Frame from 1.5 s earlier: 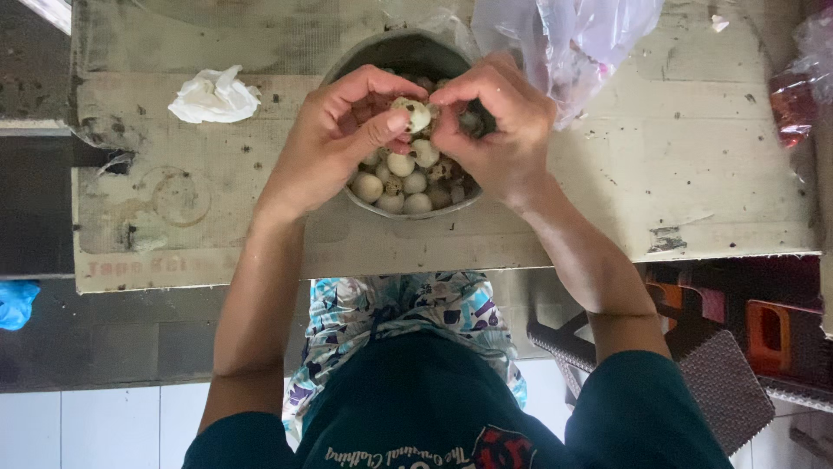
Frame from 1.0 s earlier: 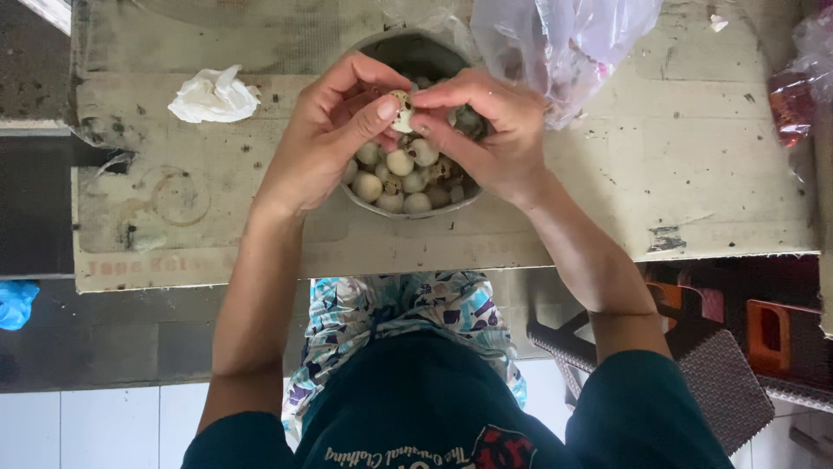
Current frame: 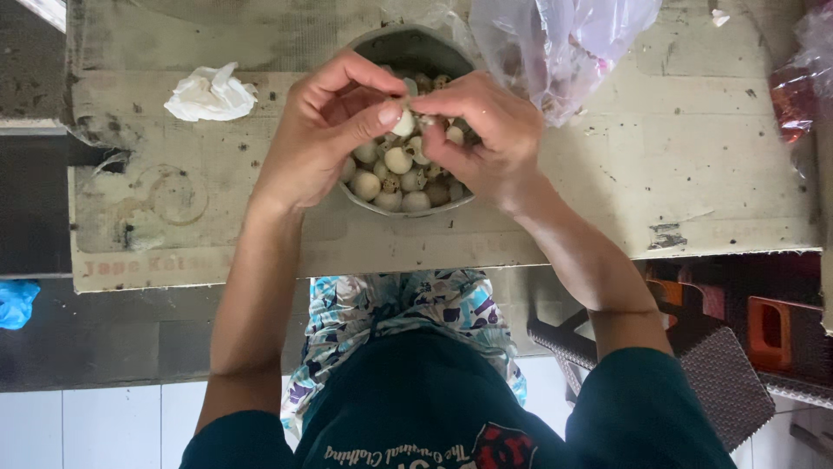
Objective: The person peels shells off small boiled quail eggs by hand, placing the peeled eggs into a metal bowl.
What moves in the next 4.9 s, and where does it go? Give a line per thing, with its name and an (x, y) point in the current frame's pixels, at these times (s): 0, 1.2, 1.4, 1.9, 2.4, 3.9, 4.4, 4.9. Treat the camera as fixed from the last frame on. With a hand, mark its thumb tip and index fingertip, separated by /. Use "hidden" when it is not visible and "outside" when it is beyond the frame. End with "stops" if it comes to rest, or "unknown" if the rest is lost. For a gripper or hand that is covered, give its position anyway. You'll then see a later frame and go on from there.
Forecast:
small quail egg: (402, 119) (384, 108) (382, 107) (382, 105) (382, 99) hidden hidden hidden
pale blue eggshell strip: hidden (413, 100) (415, 99) (430, 87) (441, 78) hidden hidden hidden
left hand: (399, 110)/(399, 93) (390, 107)/(405, 85) (373, 93)/(401, 77) (403, 118)/(419, 85) (399, 109)/(413, 83) (372, 96)/(391, 77) (378, 98)/(396, 78) (382, 98)/(396, 77)
right hand: (424, 108)/(415, 105) (437, 96)/(434, 83) (440, 90)/(436, 80) (461, 71)/(463, 59) (477, 54)/(483, 43) (434, 177)/(442, 157) (449, 202)/(428, 179) (441, 185)/(423, 181)

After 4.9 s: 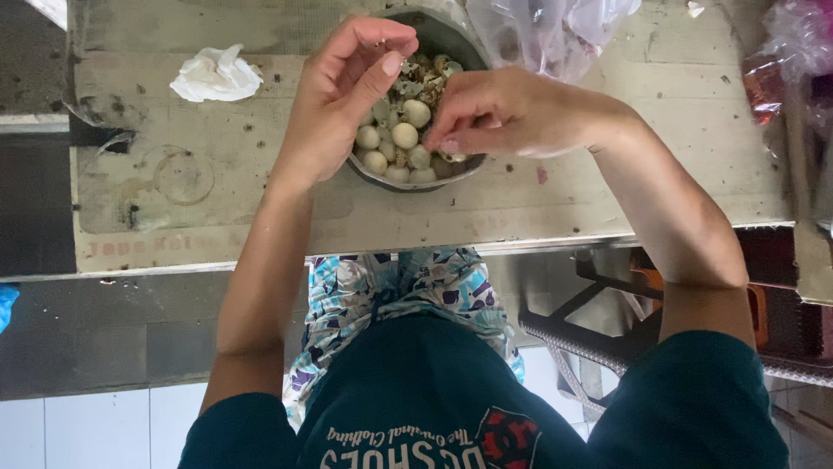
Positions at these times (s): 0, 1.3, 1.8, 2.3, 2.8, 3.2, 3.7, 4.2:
left hand: (396, 58)/(408, 41) (409, 65)/(419, 37) (417, 76)/(421, 41) (412, 78)/(406, 46) (423, 98)/(413, 63) (419, 91)/(418, 59) (403, 68)/(408, 53) (418, 91)/(407, 58)
right hand: (448, 151)/(429, 150) (456, 161)/(450, 157) (430, 45)/(430, 47) (424, 69)/(427, 68) (422, 76)/(439, 82) (443, 68)/(448, 76) (437, 62)/(433, 41) (434, 69)/(430, 61)

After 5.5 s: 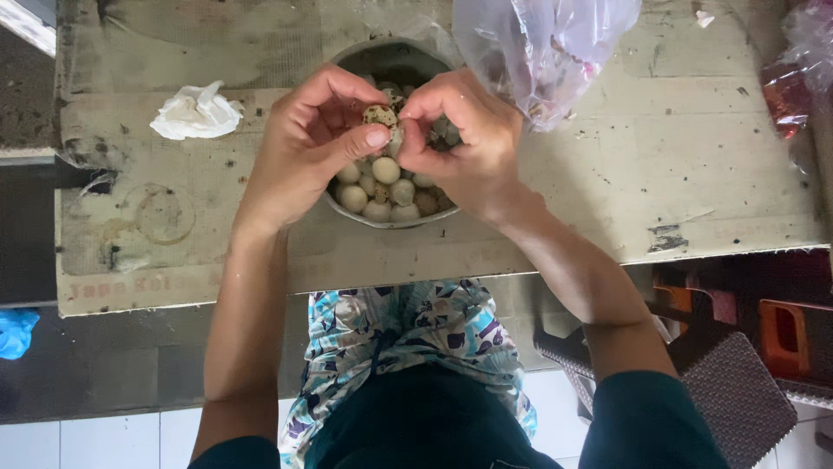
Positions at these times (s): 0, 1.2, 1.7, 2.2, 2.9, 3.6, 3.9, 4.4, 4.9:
small speckled quail egg: (380, 120) (371, 110) (381, 129) (384, 126) (372, 126) (368, 111) (365, 118) (375, 129) (360, 137)
left hand: (388, 132)/(379, 108) (357, 113)/(370, 81) (382, 134)/(370, 111) (380, 137)/(371, 110) (366, 120)/(360, 101) (355, 114)/(358, 81) (366, 124)/(358, 85) (365, 130)/(370, 89) (365, 123)/(361, 107)
right hand: (411, 117)/(409, 124) (387, 122)/(386, 97) (403, 116)/(402, 123) (414, 110)/(410, 107) (386, 122)/(385, 122) (393, 114)/(402, 105) (386, 122)/(385, 108) (412, 108)/(407, 116) (374, 135)/(372, 122)

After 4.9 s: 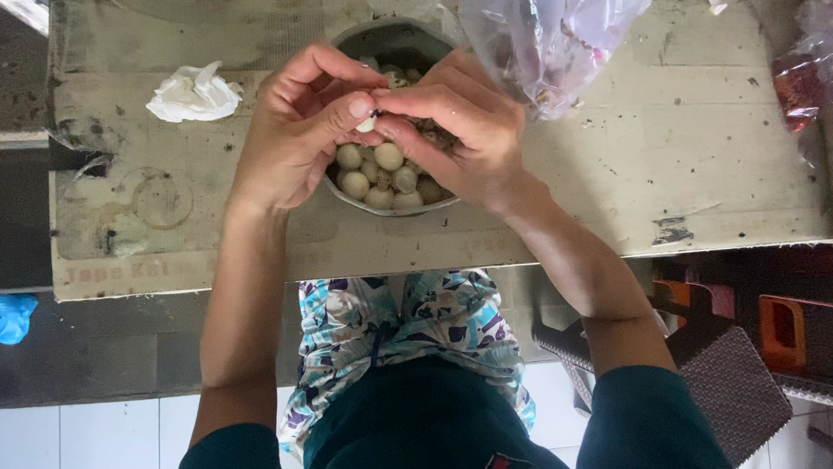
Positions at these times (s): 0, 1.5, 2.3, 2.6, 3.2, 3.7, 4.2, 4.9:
small speckled quail egg: (366, 116) (379, 115) (371, 103) (383, 117) (383, 98) (379, 112) (381, 101) (384, 113)
left hand: (371, 102)/(366, 85) (373, 104)/(372, 86) (361, 88)/(374, 73) (378, 105)/(377, 91) (370, 95)/(372, 66) (373, 100)/(369, 82) (365, 90)/(375, 72) (374, 106)/(379, 82)
right hand: (380, 114)/(378, 100) (405, 93)/(391, 104) (389, 101)/(386, 88) (401, 98)/(401, 105) (403, 99)/(398, 70) (414, 89)/(392, 96) (380, 107)/(392, 72) (415, 86)/(418, 94)

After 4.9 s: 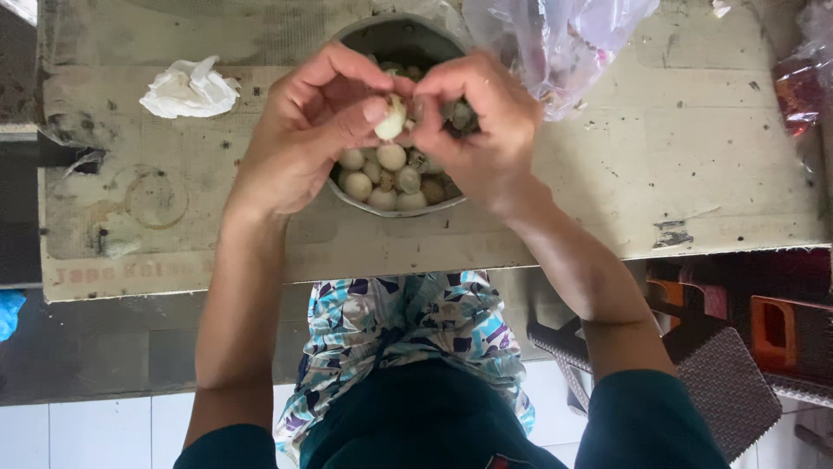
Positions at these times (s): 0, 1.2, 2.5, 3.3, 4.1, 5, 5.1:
left hand: (381, 112)/(386, 86) (378, 103)/(379, 79) (379, 106)/(373, 71) (374, 98)/(380, 73) (373, 93)/(381, 69) (378, 103)/(376, 68) (374, 97)/(376, 67)
right hand: (421, 90)/(425, 99) (416, 89)/(422, 99) (404, 97)/(398, 88) (386, 109)/(393, 97) (425, 85)/(418, 79) (427, 92)/(422, 83) (426, 82)/(417, 73)

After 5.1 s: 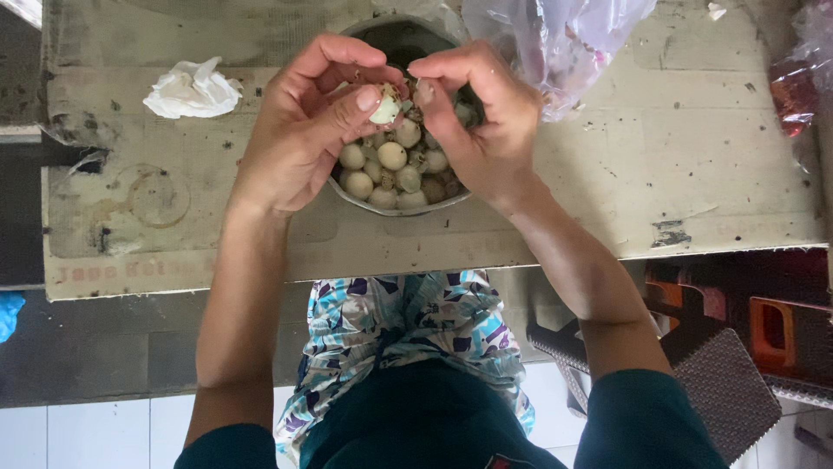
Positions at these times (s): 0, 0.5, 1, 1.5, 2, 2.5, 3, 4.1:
small speckled quail egg: (384, 106) (384, 112) (386, 104) (387, 95) (377, 98) (377, 88) (382, 93) (392, 97)
left hand: (376, 96)/(378, 66) (383, 103)/(378, 70) (375, 95)/(379, 68) (373, 95)/(379, 65) (362, 82)/(380, 69) (367, 83)/(381, 57) (391, 107)/(381, 65) (388, 98)/(391, 68)
right hand: (427, 81)/(419, 72) (401, 100)/(398, 100) (428, 81)/(421, 76) (388, 104)/(398, 79) (425, 82)/(422, 70) (438, 86)/(414, 82) (399, 98)/(402, 79) (424, 90)/(427, 103)

